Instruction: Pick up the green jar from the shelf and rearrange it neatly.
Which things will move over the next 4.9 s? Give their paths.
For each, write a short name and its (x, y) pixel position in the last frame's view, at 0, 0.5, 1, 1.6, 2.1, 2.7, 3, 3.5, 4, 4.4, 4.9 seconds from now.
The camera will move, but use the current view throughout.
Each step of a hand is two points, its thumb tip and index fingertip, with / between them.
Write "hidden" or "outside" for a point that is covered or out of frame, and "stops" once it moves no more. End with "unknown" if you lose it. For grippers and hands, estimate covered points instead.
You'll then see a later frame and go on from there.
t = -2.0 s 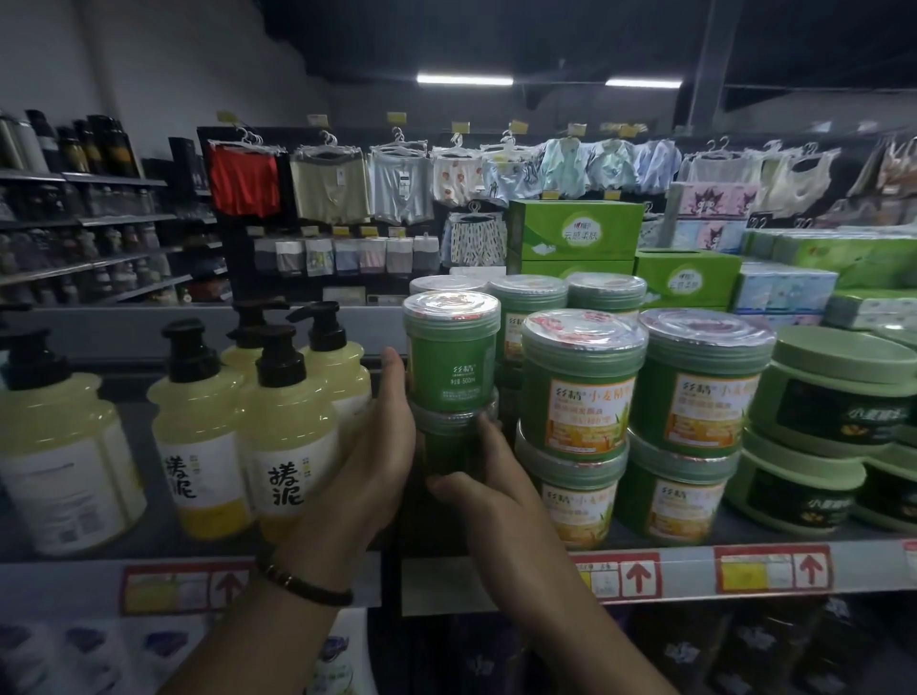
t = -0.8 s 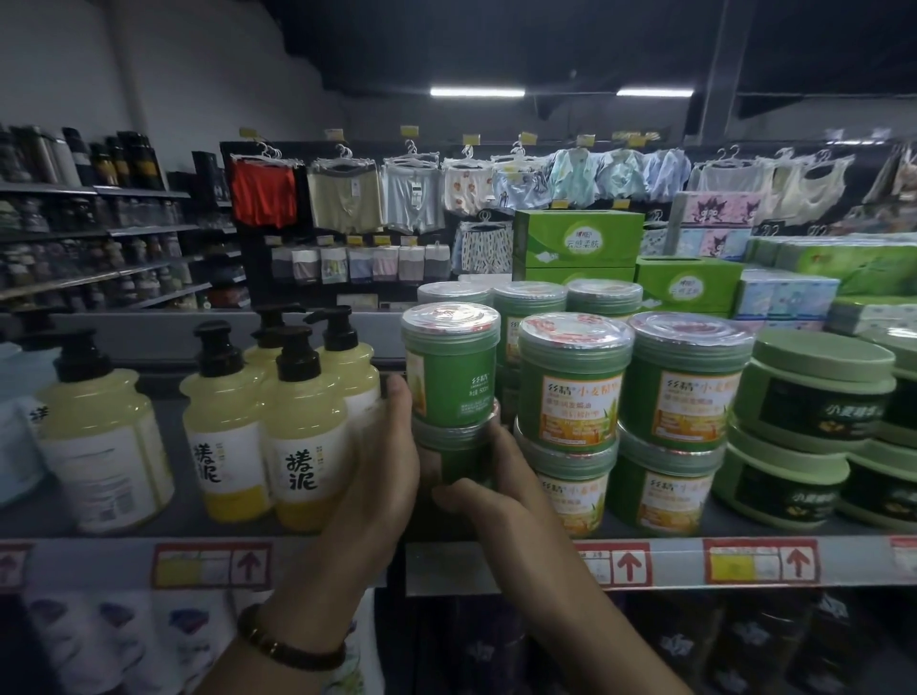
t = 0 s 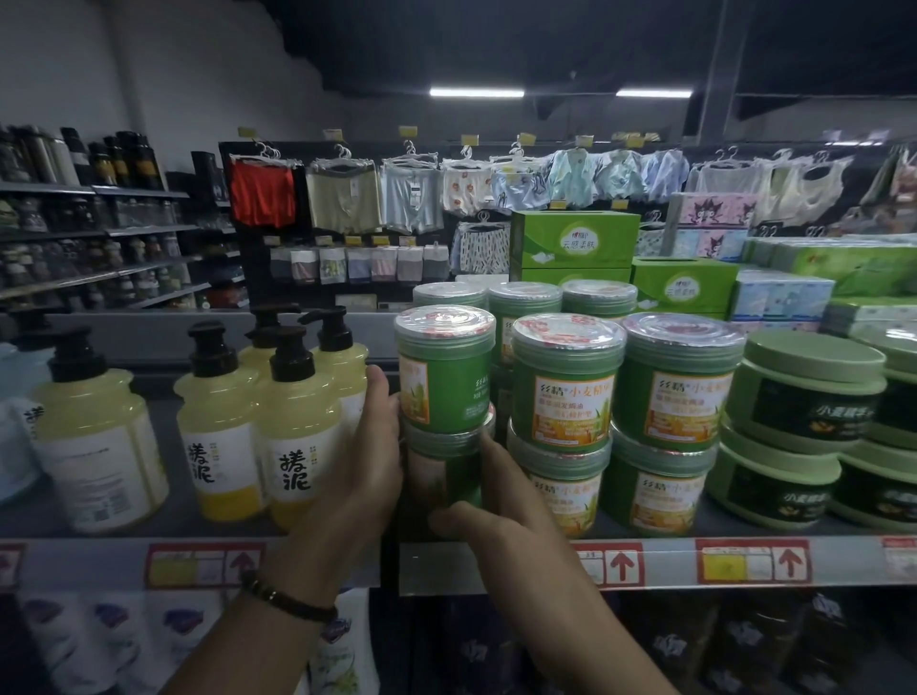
green jar with clear lid: (447, 464) (443, 471) (447, 483) (449, 491) (452, 492) stops
left hand: (372, 361)/(443, 388) (376, 378)/(451, 398) (408, 408)/(439, 405) (439, 451)/(437, 411) (449, 452)/(435, 409) (466, 451)/(441, 417) (469, 449)/(432, 410) (473, 451)/(427, 422) (474, 447)/(430, 413) (438, 436)/(424, 406) (496, 476)/(419, 403)
right hand: (436, 530)/(437, 442) (448, 538)/(434, 442) (456, 523)/(449, 434) (471, 556)/(450, 457) (473, 557)/(449, 448) (475, 576)/(449, 476) (473, 564)/(466, 476) (482, 562)/(465, 479) (501, 563)/(474, 487) (537, 562)/(498, 520) (520, 558)/(495, 519)

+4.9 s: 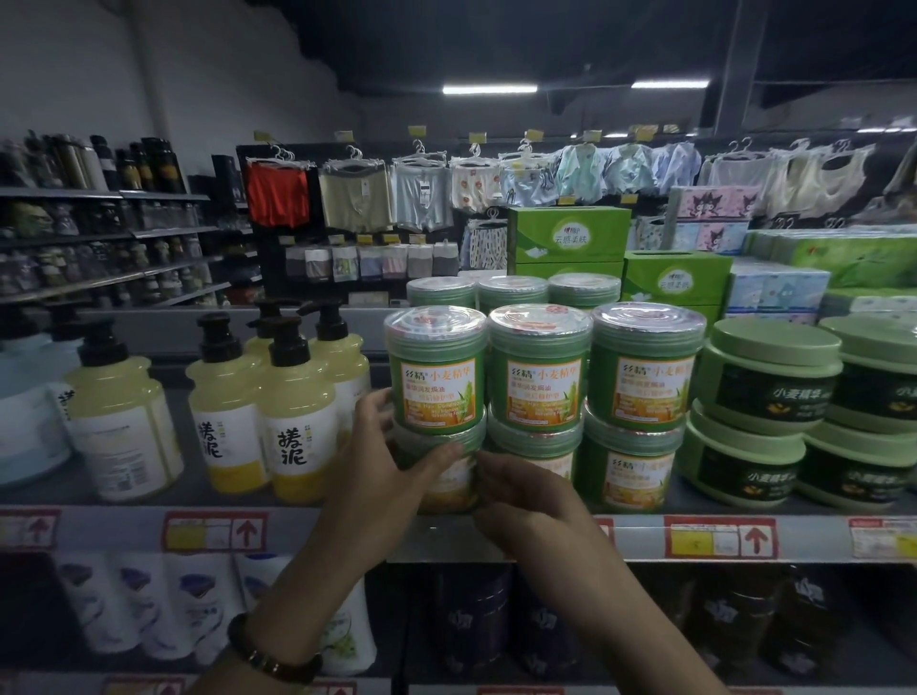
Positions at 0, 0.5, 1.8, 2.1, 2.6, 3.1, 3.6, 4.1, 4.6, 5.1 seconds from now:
left hand: (467, 450)/(404, 387) (454, 448)/(405, 381) (439, 408)/(420, 375) (443, 406)/(418, 374) (407, 359)/(398, 348) (415, 247)/(412, 257) (431, 222)/(424, 228) (444, 252)/(440, 276) (449, 284)/(446, 318) (450, 283)/(452, 326)
right hand: (490, 525)/(463, 487) (455, 526)/(442, 474) (472, 511)/(443, 437) (471, 508)/(448, 439) (517, 406)/(503, 392) (548, 247)/(540, 259) (481, 240)/(479, 245) (452, 265)/(450, 260) (450, 280)/(442, 271) (454, 289)/(448, 277)

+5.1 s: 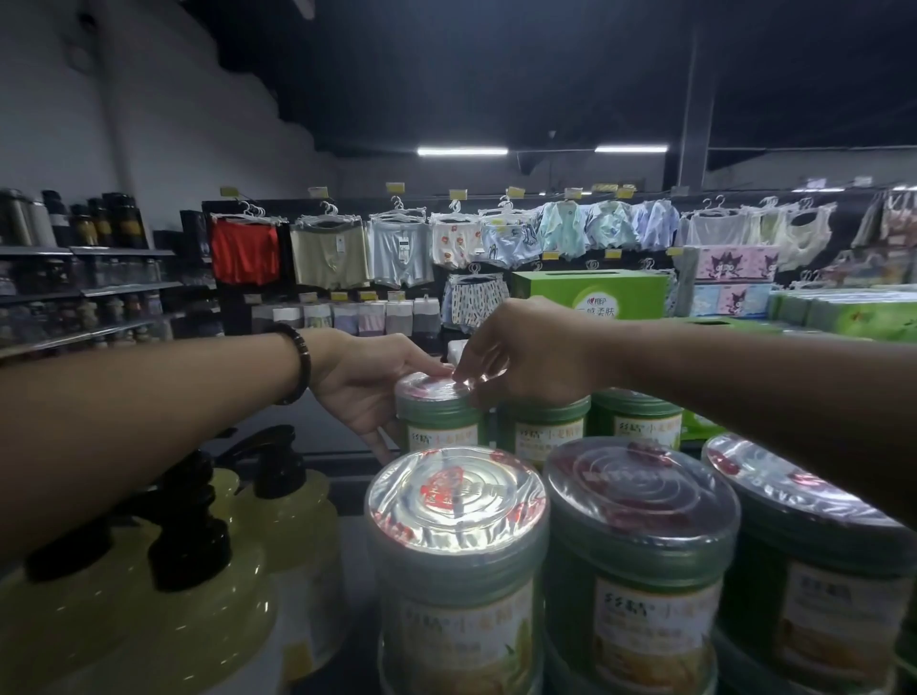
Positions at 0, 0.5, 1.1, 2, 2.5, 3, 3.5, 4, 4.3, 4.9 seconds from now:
green jar with clear lid: (545, 421) (545, 421) (545, 421) (545, 421) (544, 414) (544, 413) (546, 413) (547, 412) (551, 416) (568, 424)
left hand: (453, 380)/(458, 438) (453, 385)/(459, 437) (455, 403)/(459, 448) (455, 413)/(468, 454) unknown
right hand: (464, 396)/(454, 377) (464, 397)/(452, 383) (474, 410)/(456, 397) (476, 429)/(460, 414) (538, 385)/(522, 363) (556, 399)/(540, 379) (568, 395)/(541, 382) (570, 395)/(544, 382) (576, 401)/(550, 388) (594, 416)/(564, 404)

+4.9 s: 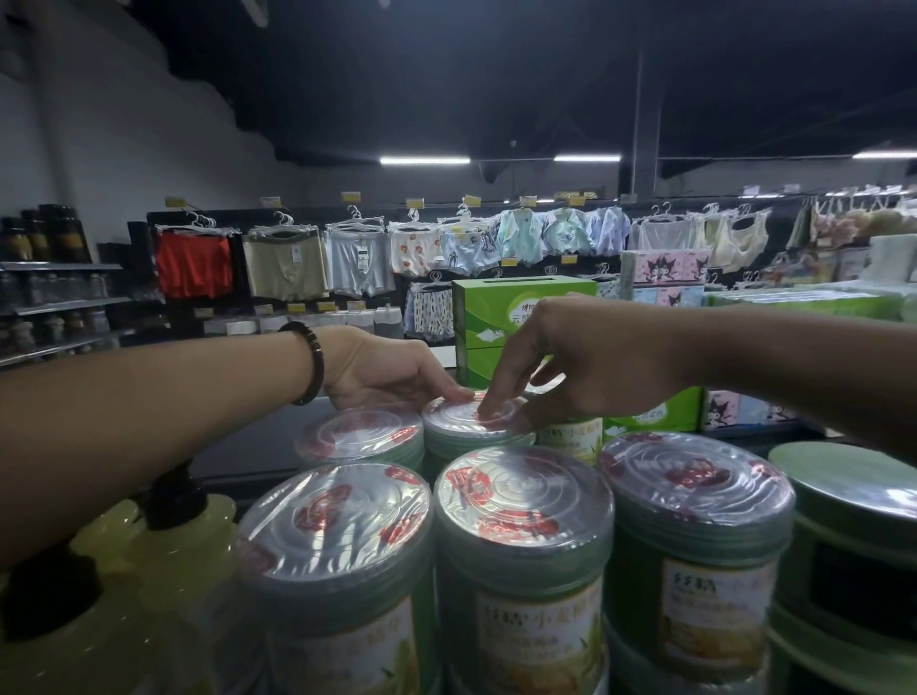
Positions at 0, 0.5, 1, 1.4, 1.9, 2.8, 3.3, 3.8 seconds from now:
green jar with clear lid: (565, 434) (565, 434) (565, 434) (565, 413) (562, 412) (576, 418) (595, 423) (596, 426)
left hand: (469, 412)/(464, 428) (471, 420)/(474, 441) (475, 415)/(485, 452) (520, 372)/(511, 398) (553, 384)/(557, 423) (561, 384)/(560, 422) (572, 405)/(552, 423) (576, 409)/(559, 429)
right hand: (503, 423)/(475, 412) (524, 425)/(487, 417) (549, 390)/(519, 382) (582, 386)/(556, 367) (594, 394)/(563, 382) (608, 404)/(584, 393) (637, 417)/(605, 402) (647, 418)/(614, 408)

